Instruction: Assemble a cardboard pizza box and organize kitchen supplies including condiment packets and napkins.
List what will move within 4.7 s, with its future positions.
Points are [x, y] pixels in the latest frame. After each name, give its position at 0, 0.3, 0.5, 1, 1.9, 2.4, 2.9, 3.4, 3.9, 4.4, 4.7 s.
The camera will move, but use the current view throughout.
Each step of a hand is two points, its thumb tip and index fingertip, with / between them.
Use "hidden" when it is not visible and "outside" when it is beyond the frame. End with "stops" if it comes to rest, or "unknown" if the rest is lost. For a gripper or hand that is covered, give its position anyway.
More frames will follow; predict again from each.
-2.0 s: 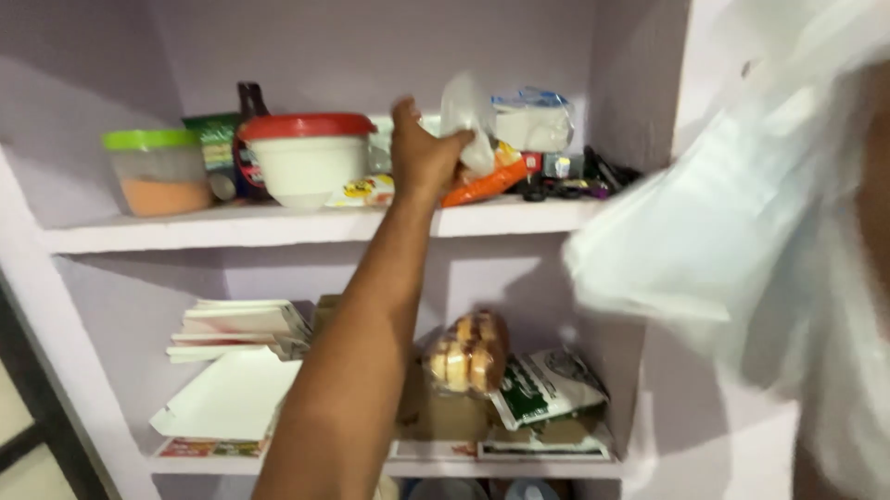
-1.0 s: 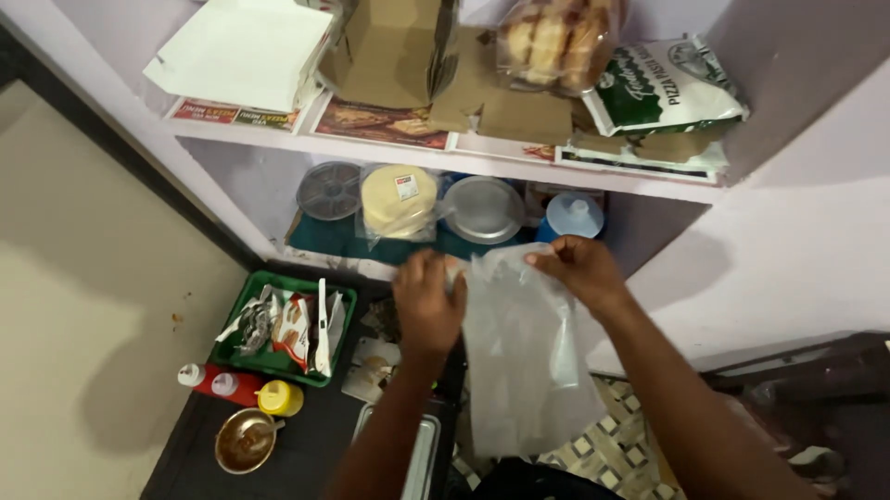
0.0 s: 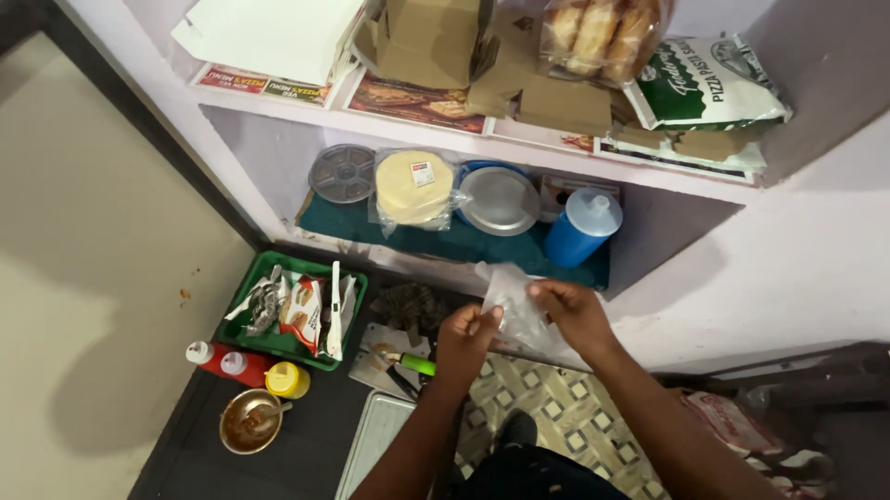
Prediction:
translucent plastic bag: [517, 306] [531, 301] [519, 349] [478, 360] [497, 333] [481, 346] [434, 244] [469, 264] [459, 276] [471, 277] [504, 293]
round metal plate: [498, 200] [498, 200] [498, 200] [498, 200] [459, 191] [437, 183] [530, 194] [511, 192] [414, 182] [420, 177] [420, 177]
plastic-wrapped pizza bases: [414, 187] [414, 187] [414, 187] [414, 187] [414, 187] [414, 187] [359, 177] [414, 191] [407, 204] stops
left hand: [498, 312]/[496, 329] [520, 351]/[523, 339] [534, 383]/[521, 385] [429, 364]/[419, 345] [455, 350]/[442, 332] [441, 329]/[427, 328] [365, 192]/[368, 217] [425, 215]/[405, 218] [431, 284]/[419, 282] [441, 301]/[443, 261] [445, 320]/[461, 291]
right hand: [534, 291]/[527, 293] [551, 284]/[537, 286] [541, 315]/[527, 317] [523, 288]/[512, 303] [479, 215]/[481, 212] [473, 205]/[471, 207] [564, 228]/[560, 220] [549, 219]/[547, 213] [447, 199]/[444, 199] [478, 303]/[467, 295] [503, 288]/[485, 295]

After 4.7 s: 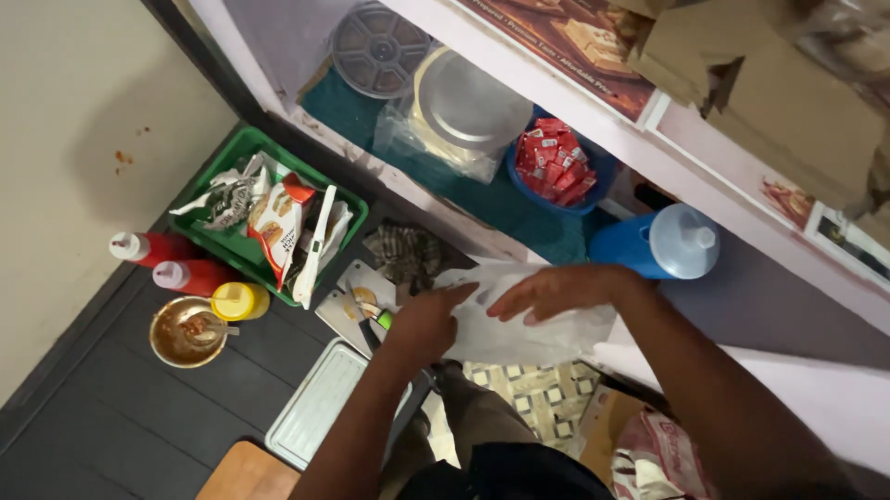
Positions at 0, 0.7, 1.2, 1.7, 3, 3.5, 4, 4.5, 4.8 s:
translucent plastic bag: [528, 319] [518, 317] [500, 377] [521, 355] outside outside outside outside outside
few red condiment packets: hidden hidden hidden [554, 183] hidden outside hidden hidden hidden
left hand: [444, 324]/[476, 293] [462, 338]/[469, 292] [449, 388]/[456, 342] [471, 370]/[473, 324] outside outside outside outside outside
right hand: [530, 317]/[503, 306] [553, 148]/[557, 148] [572, 162]/[572, 164] [545, 196]/[551, 171] outside outside outside outside outside

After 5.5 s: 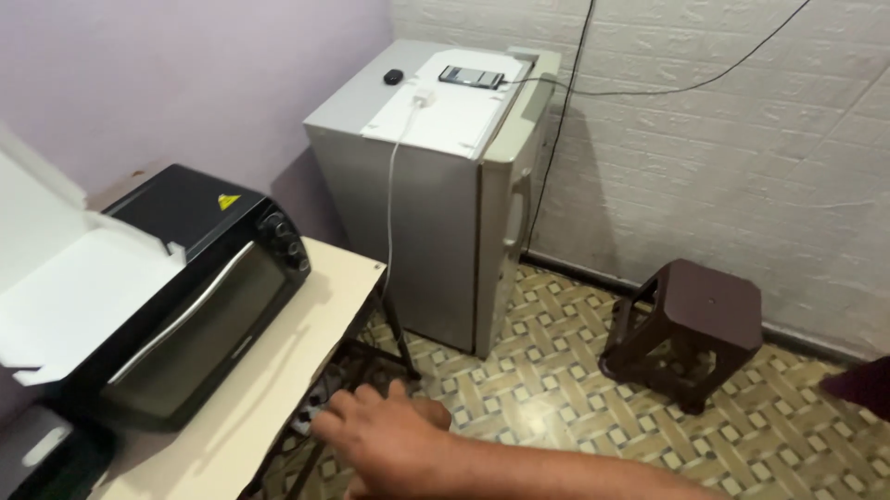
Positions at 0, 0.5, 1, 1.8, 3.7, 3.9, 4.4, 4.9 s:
white charger with cable: [423, 100] [423, 100] [423, 100] [374, 87] hidden hidden hidden hidden
right hand: [355, 492]/[322, 431] [420, 343]/[394, 322] [438, 141]/[432, 125] [383, 84]/[371, 82] unknown

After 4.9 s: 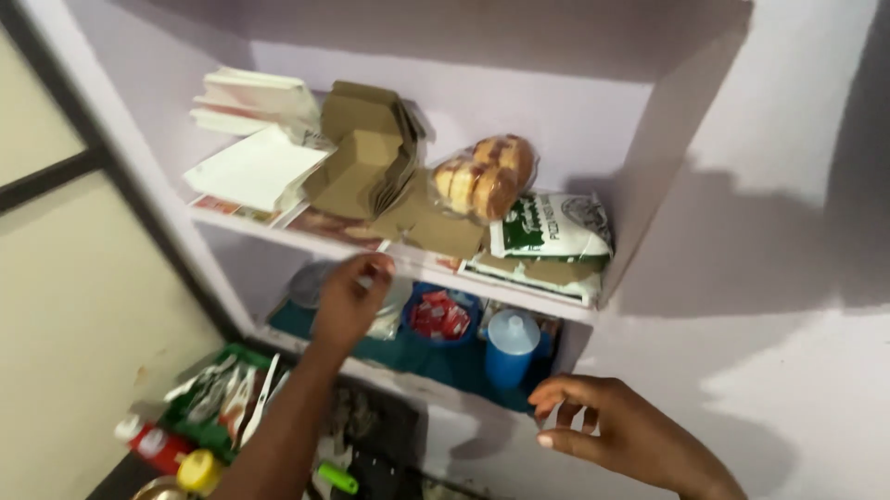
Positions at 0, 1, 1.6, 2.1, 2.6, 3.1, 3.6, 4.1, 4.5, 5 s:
left hand: [390, 275]/[388, 270] [438, 251]/[446, 228] [436, 250]/[445, 227] [433, 253]/[445, 227] [311, 122]/[300, 111] [290, 128]/[269, 104] [241, 120]/[256, 115] [605, 477]/[588, 460] unknown
right hand: [541, 428]/[532, 398] [498, 247]/[502, 217] [502, 241]/[501, 212] [502, 247]/[501, 217] [481, 241]/[488, 214] [441, 258]/[444, 234] [448, 286]/[447, 270] outside unknown

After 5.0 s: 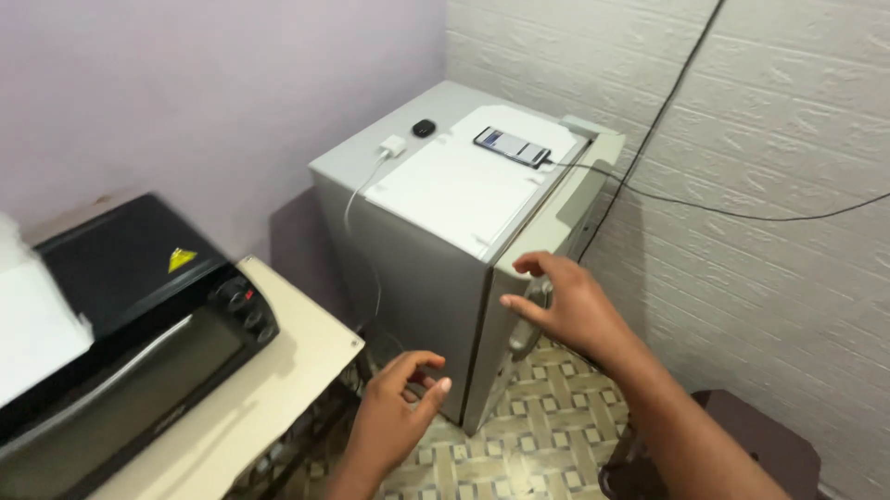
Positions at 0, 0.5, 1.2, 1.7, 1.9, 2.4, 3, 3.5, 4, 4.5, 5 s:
smartphone with black cable: [512, 146] [512, 146] [536, 120] [541, 90] [538, 85] [542, 59] stops
flat white pizza box blank: [470, 181] [470, 181] [495, 170] [468, 206] [470, 201] [451, 215] [455, 203] [462, 185] [429, 204] [432, 193] [493, 151]
left hand: [445, 388]/[440, 368] [443, 252]/[427, 252] [426, 222]/[404, 232] [385, 281]/[363, 293] [396, 274]/[368, 284] [453, 201]/[425, 186] [500, 193]/[479, 178] [496, 194]/[460, 175] [476, 195]/[438, 180] [480, 184]/[441, 168] [498, 186]/[466, 166]
right hand: [504, 307]/[519, 271] [519, 174]/[536, 134] [530, 150]/[524, 115] [522, 131]/[526, 98] [520, 135]/[526, 105] [526, 149]/[541, 148] [526, 153]/[536, 142] [527, 98]/[489, 122] [439, 189]/[431, 169] [505, 220]/[478, 174] [539, 124]/[534, 148]

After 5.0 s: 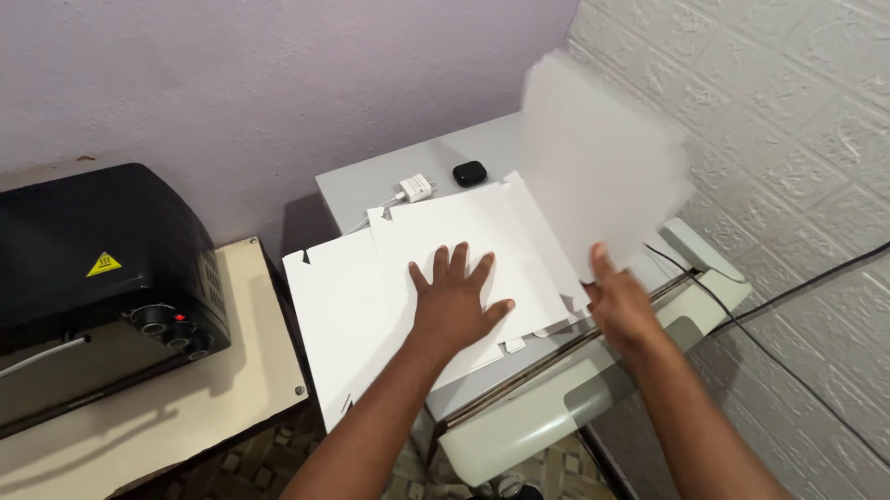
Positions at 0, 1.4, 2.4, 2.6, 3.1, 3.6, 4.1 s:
flat white pizza box blank: [535, 243] [456, 264] [518, 266] [518, 266] [518, 266] [518, 263] [522, 254]
left hand: [512, 303]/[486, 254] [492, 287]/[477, 254] [369, 299]/[346, 271] [385, 294]/[366, 268] [392, 304]/[380, 294] [372, 301]/[353, 262] [450, 359]/[424, 307]
right hand: [606, 244]/[597, 258] [516, 353]/[534, 270] [628, 254]/[725, 228] [508, 285]/[503, 248] [358, 261]/[352, 255] [427, 338]/[415, 288] [477, 343]/[464, 324]

